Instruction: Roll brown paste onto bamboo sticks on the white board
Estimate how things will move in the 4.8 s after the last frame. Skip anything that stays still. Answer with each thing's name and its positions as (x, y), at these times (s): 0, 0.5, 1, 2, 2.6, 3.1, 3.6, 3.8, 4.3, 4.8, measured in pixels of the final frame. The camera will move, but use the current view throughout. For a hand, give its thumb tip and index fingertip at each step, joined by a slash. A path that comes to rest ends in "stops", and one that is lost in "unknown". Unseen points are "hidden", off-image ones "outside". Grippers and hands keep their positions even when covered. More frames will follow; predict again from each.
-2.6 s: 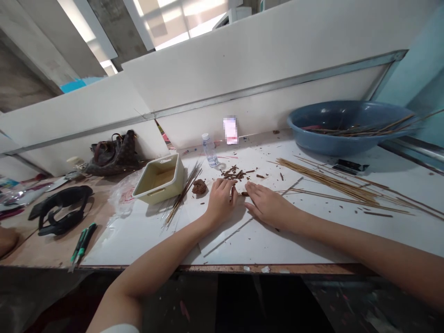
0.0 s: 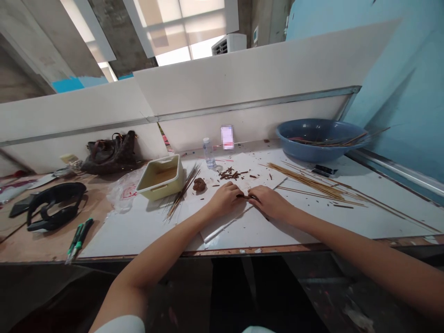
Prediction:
bamboo stick coated with brown paste: (246, 197) (237, 189) stops
left hand: (243, 198)/(245, 198) (235, 190)/(236, 191) (237, 191)/(237, 191) (238, 192)/(239, 193) (238, 191)/(239, 192) (239, 191)/(240, 192) (241, 193)/(239, 196) (240, 192)/(239, 195) (237, 191)/(237, 193) (239, 193)/(240, 197)
right hand: (249, 199)/(249, 201) (241, 187)/(238, 190) (240, 190)/(238, 190) (239, 190)/(238, 193) (240, 191)/(237, 192) (240, 189)/(237, 192) (239, 192)/(236, 194) stops

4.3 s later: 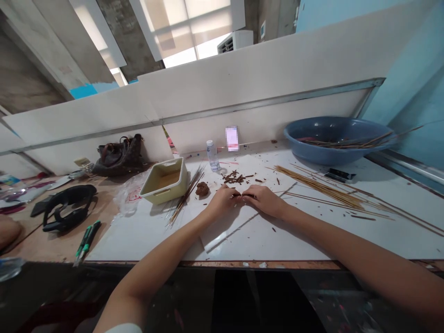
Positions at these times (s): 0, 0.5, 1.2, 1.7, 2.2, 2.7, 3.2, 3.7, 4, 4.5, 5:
bamboo stick coated with brown paste: (241, 195) (242, 196) (243, 196) (243, 194) (241, 197) (245, 205) (246, 207) (245, 204) (246, 205) (246, 207) (248, 201)
left hand: (241, 197)/(241, 199) (243, 199)/(244, 203) (245, 200)/(246, 201) (243, 199)/(244, 199) (234, 199)/(239, 193) (243, 212)/(244, 194) (246, 214)/(244, 197) (247, 211)/(243, 195) (247, 220)/(244, 202) (248, 221)/(243, 202) (252, 212)/(244, 194)
right hand: (242, 197)/(241, 200) (243, 198)/(241, 202) (243, 199)/(242, 202) (245, 197)/(242, 199) (243, 213)/(239, 194) (241, 213)/(239, 196) (243, 217)/(241, 199) (245, 215)/(241, 199) (247, 229)/(244, 205) (252, 231)/(245, 207) (245, 209)/(242, 194)

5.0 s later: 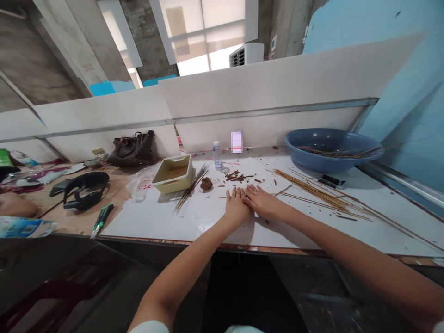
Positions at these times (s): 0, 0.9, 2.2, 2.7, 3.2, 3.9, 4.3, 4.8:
left hand: (249, 206)/(244, 191) (247, 210)/(244, 193) (244, 213)/(243, 197) (245, 213)/(241, 199) (245, 215)/(242, 202) (243, 207)/(238, 196) (246, 214)/(241, 199) (250, 210)/(245, 197)
right hand: (243, 204)/(242, 191) (241, 208)/(238, 197) (244, 216)/(243, 200) (245, 218)/(244, 201) (249, 227)/(246, 204) (245, 216)/(244, 198) (248, 223)/(245, 203) (246, 217)/(244, 199)

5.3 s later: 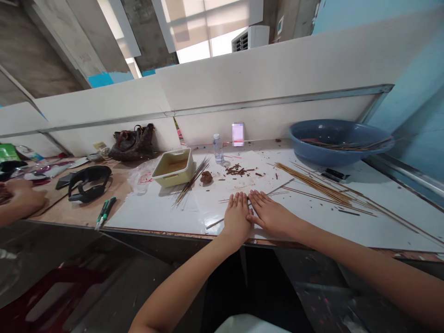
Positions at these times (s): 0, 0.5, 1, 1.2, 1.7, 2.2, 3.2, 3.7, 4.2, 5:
bamboo stick coated with brown paste: (248, 199) (249, 201) (245, 191) (247, 195) (245, 192) (248, 202) (244, 190) (243, 191) (244, 195) (242, 191)
left hand: (251, 208)/(246, 194) (252, 210)/(246, 196) (246, 194)/(241, 181) (250, 205)/(243, 191) (245, 200)/(241, 182) (252, 218)/(247, 198) (246, 198)/(238, 181) (247, 199)/(240, 182) (249, 204)/(242, 190) (244, 195)/(242, 182)
right hand: (246, 218)/(246, 196) (247, 219)/(247, 198) (243, 197)/(242, 183) (245, 212)/(244, 193) (245, 199)/(240, 188) (247, 218)/(244, 199) (242, 196)/(238, 187) (238, 196)/(239, 186) (242, 209)/(241, 193) (240, 199)/(238, 187)

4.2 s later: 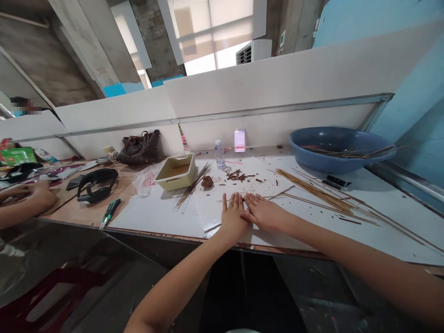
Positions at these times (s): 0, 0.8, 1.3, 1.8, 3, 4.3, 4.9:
left hand: (248, 209)/(242, 195) (244, 200)/(242, 187) (243, 214)/(242, 199) (245, 213)/(243, 198) (246, 214)/(241, 199) (248, 220)/(244, 203) (245, 216)/(243, 200)
right hand: (241, 214)/(241, 198) (240, 204)/(238, 191) (244, 216)/(241, 197) (242, 220)/(240, 201) (241, 221)/(240, 201) (241, 229)/(242, 207) (240, 223)/(239, 203)

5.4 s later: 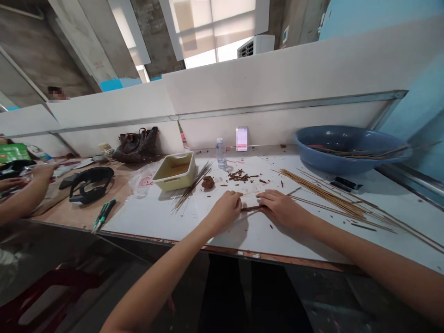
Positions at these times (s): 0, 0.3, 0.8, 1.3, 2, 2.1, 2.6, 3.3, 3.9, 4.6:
bamboo stick coated with brown paste: (250, 208) (252, 186) (252, 190) (252, 189) (254, 182) (255, 180) (256, 177) (256, 179) stops
left hand: (239, 200)/(243, 196) (246, 189)/(247, 184) (243, 193)/(243, 191) (242, 191)/(241, 192) (234, 184)/(234, 185) (231, 180)/(230, 184) (234, 182)/(231, 183) stops
right hand: (261, 206)/(257, 208) (263, 188)/(259, 190) (264, 192)/(259, 188) (267, 191)/(262, 191) (274, 184)/(270, 184) (275, 182)/(272, 183) (276, 181)/(274, 182) (274, 183)/(272, 184) stops

